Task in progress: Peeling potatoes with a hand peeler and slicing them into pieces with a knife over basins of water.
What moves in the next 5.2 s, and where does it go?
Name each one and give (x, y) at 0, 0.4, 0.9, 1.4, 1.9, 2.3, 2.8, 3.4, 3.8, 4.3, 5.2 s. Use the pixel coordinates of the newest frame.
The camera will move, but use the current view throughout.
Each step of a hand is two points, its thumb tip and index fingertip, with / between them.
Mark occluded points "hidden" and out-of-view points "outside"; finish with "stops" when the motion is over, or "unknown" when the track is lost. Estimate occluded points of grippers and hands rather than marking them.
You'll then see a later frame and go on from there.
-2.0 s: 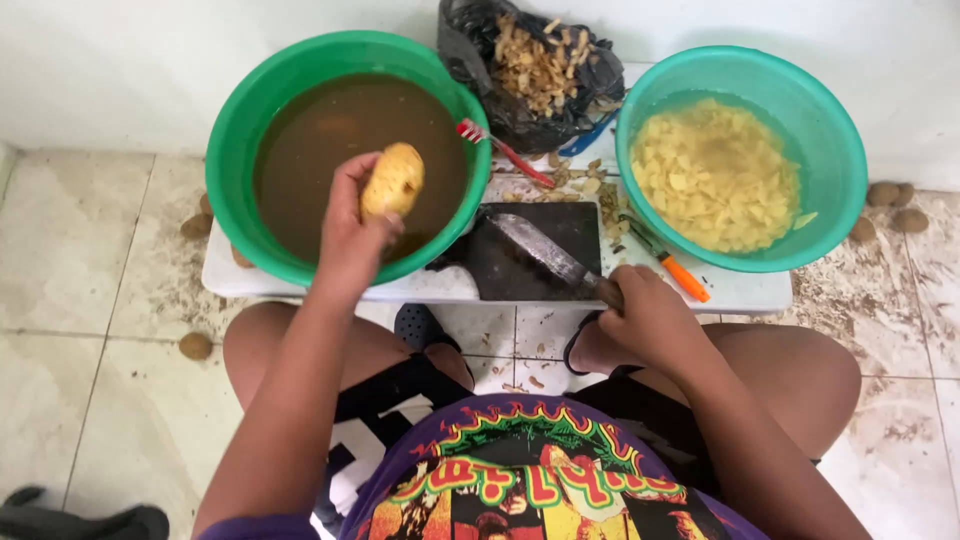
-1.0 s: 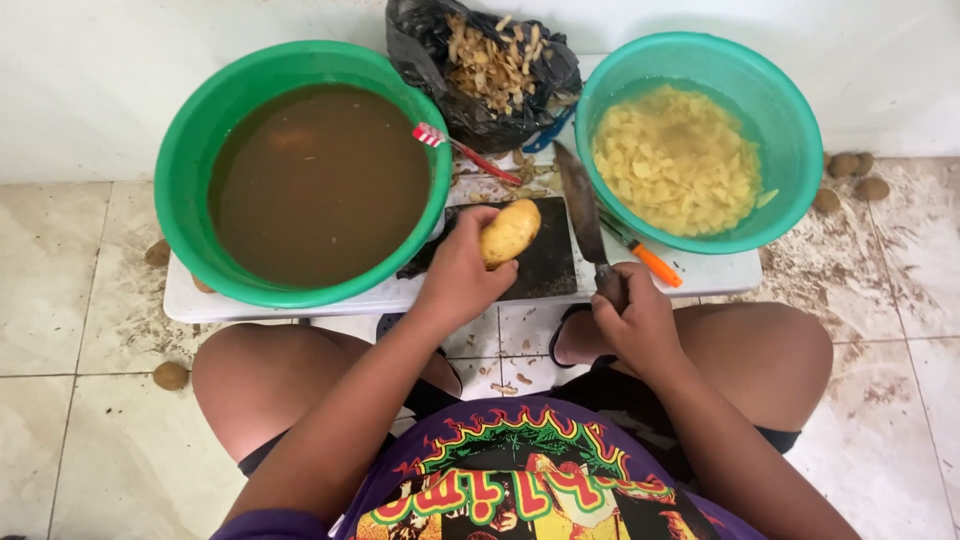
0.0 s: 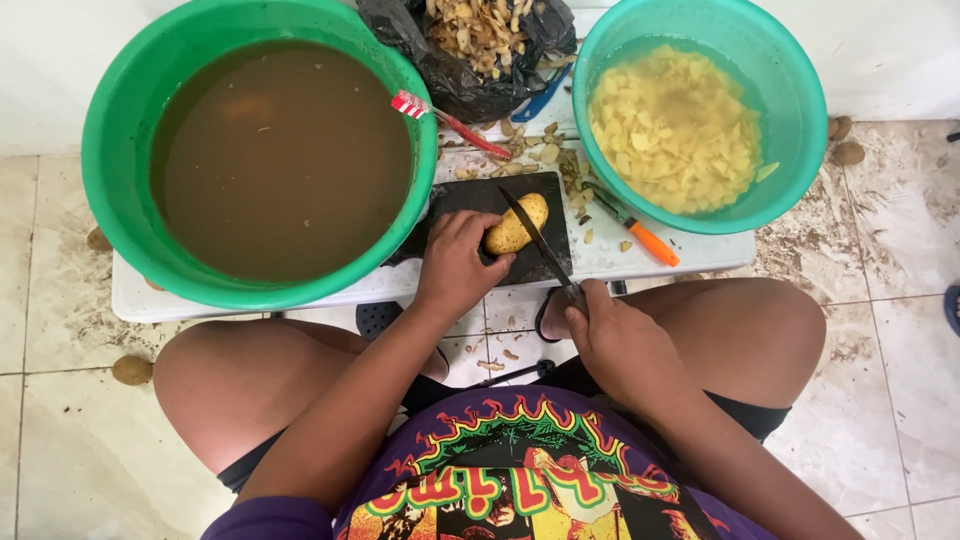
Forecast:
yellow potato piece: (514, 225) (514, 224) (495, 231) (483, 239) (465, 242) (454, 246) (462, 211) (518, 219) (470, 208) (479, 209) (486, 216)
large knife with wooden handle: (546, 252) (535, 189) (552, 240) (646, 296) (617, 235) (578, 183) stops
orange-handled peeler: (633, 226) (633, 226) (633, 226) (633, 226) (633, 226) (631, 226) (640, 245) (558, 204) (520, 228) (520, 240) (519, 237)
left hand: (506, 259)/(497, 220) (506, 258)/(497, 221) (496, 257)/(490, 210) (493, 260)/(480, 217) (471, 262)/(457, 214) (443, 253)/(454, 213) (443, 200)/(468, 187) (522, 246)/(510, 193) (461, 190)/(479, 190) (444, 187)/(491, 188) (452, 192)/(491, 198)
right hand: (572, 310)/(588, 295) (568, 314)/(586, 300) (555, 306)/(565, 295) (568, 297)/(578, 269) (589, 257)/(595, 223) (643, 254)/(648, 230) (657, 287)/(656, 252) (556, 212)/(552, 187) (528, 244)/(525, 216) (527, 249)/(530, 231) (528, 247)/(531, 232)

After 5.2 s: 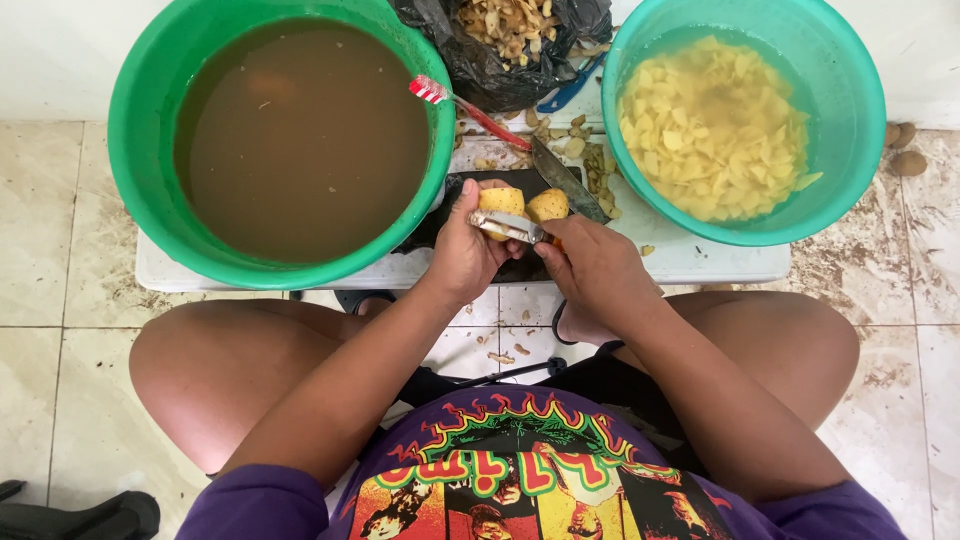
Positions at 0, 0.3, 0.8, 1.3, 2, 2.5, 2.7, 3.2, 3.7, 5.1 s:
yellow potato piece: (501, 208) (502, 214) (493, 205) (509, 221) (491, 202) (484, 198) (489, 198) (498, 203) (534, 227) (566, 218)
orange-handled peeler: (533, 233) (529, 222) (534, 215) (533, 191) (553, 177) (554, 191) (560, 186) (589, 204) (572, 219) (626, 221)
left hand: (467, 182)/(508, 190) (473, 182)/(512, 190) (461, 177)/(502, 184) (483, 189)/(515, 194) (479, 182)/(496, 185) (531, 204)/(494, 183) (491, 185)/(485, 178) (489, 187)/(496, 182) (518, 202)/(524, 206) (530, 326)/(524, 298)
right hand: (541, 244)/(546, 228) (534, 237)/(542, 221) (541, 230)/(550, 212) (537, 211)/(549, 197) (561, 195)/(558, 162) (557, 205)/(561, 169) (559, 207)/(570, 166) (566, 207)/(579, 151) (533, 246)/(550, 176) (572, 243)/(595, 161)

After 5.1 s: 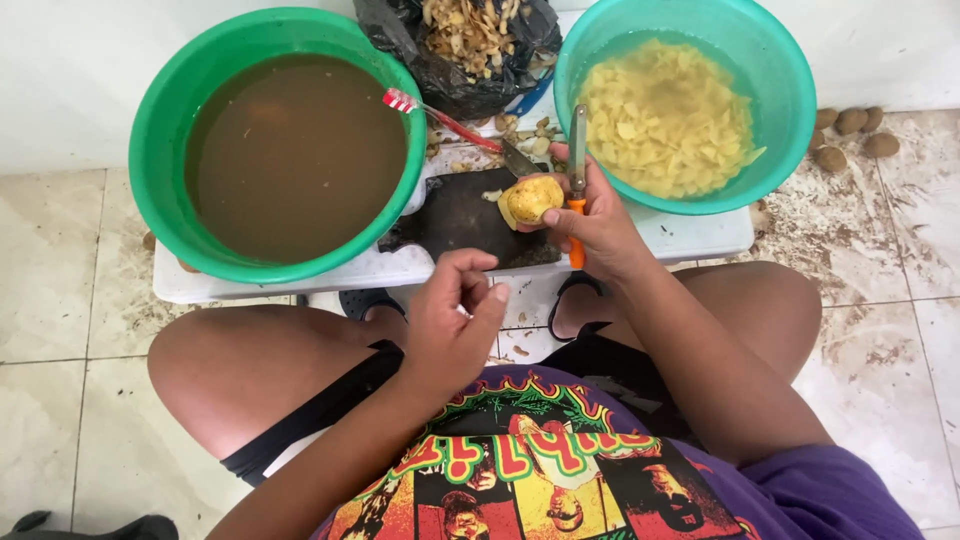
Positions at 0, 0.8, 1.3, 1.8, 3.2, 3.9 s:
yellow potato piece: (533, 199) (536, 175) (530, 194) (520, 207) (519, 214) (505, 197)
orange-handled peeler: (578, 191) (584, 169) (578, 183) (564, 195) (564, 201) (552, 200)
left hand: (500, 286)/(493, 263) (466, 334)/(458, 308) (426, 440)/(423, 410) (412, 451)/(422, 403) (466, 439)/(448, 402) (491, 209)/(500, 163)
right hand: (539, 220)/(554, 148) (547, 190)/(564, 119) (543, 206)/(556, 138) (529, 218)/(541, 151) (531, 227)/(539, 159) (520, 213)/(534, 159)

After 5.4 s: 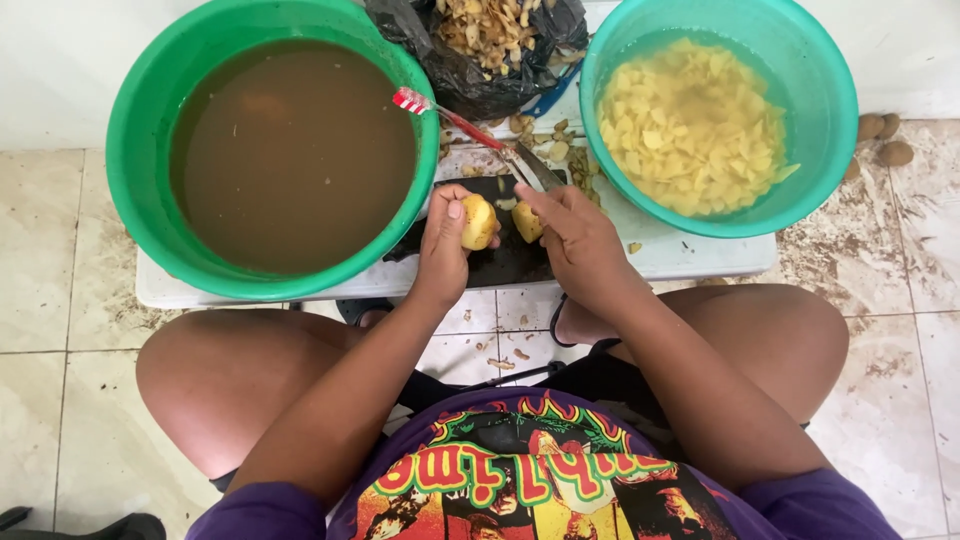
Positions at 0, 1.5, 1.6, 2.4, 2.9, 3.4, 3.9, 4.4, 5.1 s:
yellow potato piece: (477, 222) (474, 231) (473, 229) (477, 215) (478, 219) (473, 219) (494, 232) (468, 220) (488, 230)
orange-handled peeler: (534, 183) (492, 244) (491, 244) (533, 196) (534, 210) (510, 228) (516, 217) (500, 237) (504, 229)
left hand: (452, 203)/(470, 199) (448, 207)/(457, 208) (448, 208)/(455, 206) (461, 207)/(469, 194) (453, 194)/(475, 196) (441, 191)/(477, 192) (472, 204)/(484, 204) (438, 190)/(478, 198) (460, 198)/(492, 204)
right hand: (551, 214)/(524, 184) (498, 262)/(495, 250) (495, 263)/(494, 251) (544, 213)/(545, 173) (537, 221)/(541, 187) (514, 246)/(514, 221) (527, 231)/(522, 207) (513, 255)/(509, 232) (513, 244)/(511, 221)

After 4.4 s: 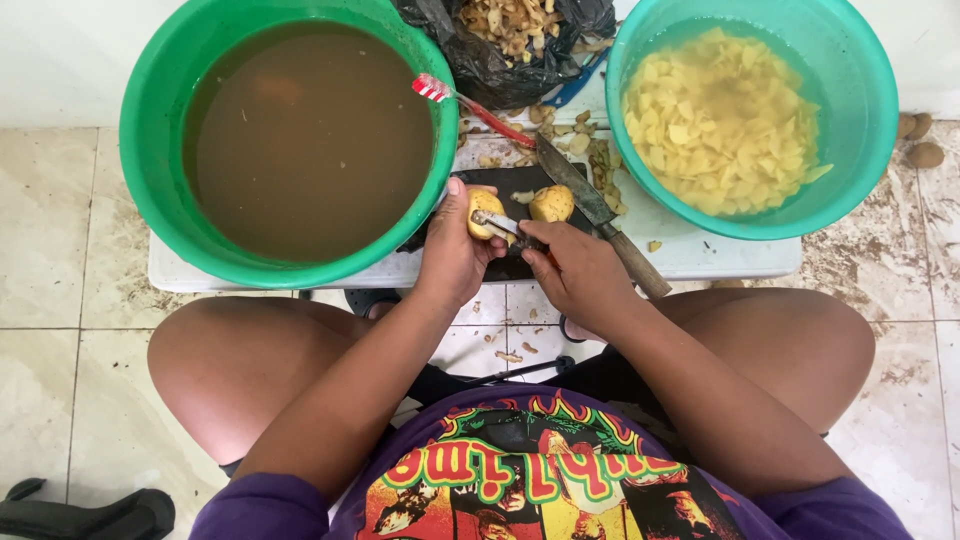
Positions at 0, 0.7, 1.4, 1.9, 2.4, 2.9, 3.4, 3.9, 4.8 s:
yellow potato piece: (483, 213) (502, 223) (487, 227) (489, 235) (496, 231) (483, 221) (487, 223) (483, 223) (477, 207)
orange-handled peeler: (516, 231) (521, 223) (507, 242) (514, 231) (528, 202) (533, 197) (549, 181) (546, 202) (511, 242)
left hand: (453, 181)/(493, 190) (475, 190)/(508, 197) (450, 186)/(483, 206) (453, 187)/(484, 208) (462, 190)/(488, 200) (451, 184)/(478, 197) (452, 191)/(479, 202) (457, 188)/(481, 200) (450, 187)/(479, 191)
right hand: (528, 251)/(525, 226) (529, 239)/(527, 215) (512, 257)/(509, 235) (524, 251)/(520, 228) (539, 219)/(528, 194) (524, 233)/(510, 213) (527, 220)/(541, 230) (546, 216)/(557, 188) (518, 254)/(516, 235)

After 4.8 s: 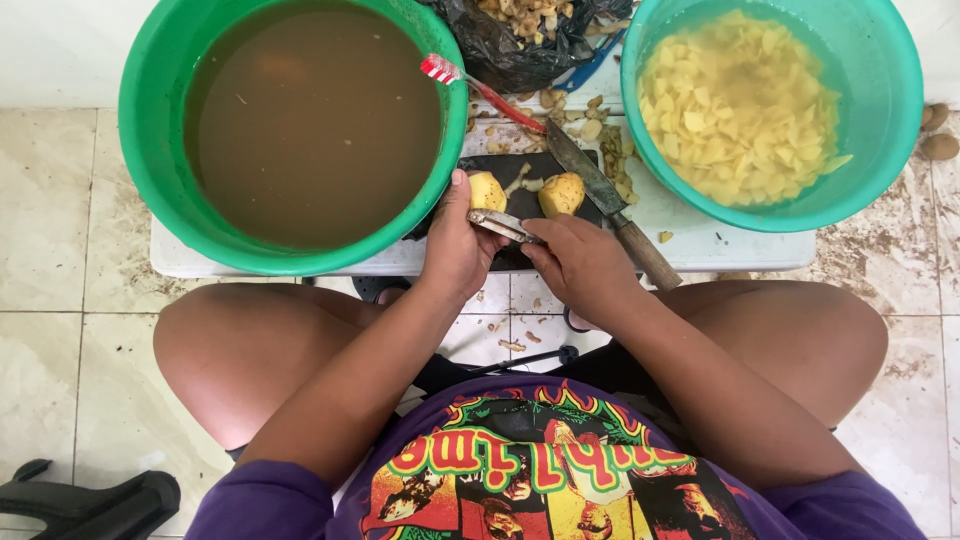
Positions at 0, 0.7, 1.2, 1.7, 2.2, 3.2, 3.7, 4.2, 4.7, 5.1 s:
yellow potato piece: (485, 195) (501, 209) (508, 217) (507, 218) (493, 191) (480, 202) (481, 204) (486, 208) (494, 208) (486, 210)
orange-handled peeler: (519, 231) (519, 211) (524, 202) (525, 189) (550, 159) (510, 232) (507, 236) (505, 226) (508, 221) (505, 230)
left hand: (457, 173)/(487, 179) (479, 185)/(500, 183) (492, 189)/(503, 185) (490, 190)/(493, 185) (487, 184)/(485, 173) (454, 172)/(505, 203) (451, 176)/(502, 203) (459, 178)/(505, 208) (467, 177)/(498, 191) (454, 178)/(483, 189)
right hand: (526, 244)/(524, 224) (527, 230)/(530, 211) (532, 219)/(535, 200) (536, 204)/(535, 184) (562, 187)/(544, 155) (514, 248)/(515, 223) (512, 249)/(513, 228) (509, 241)/(510, 215) (510, 239)/(513, 213) (508, 246)/(510, 224)

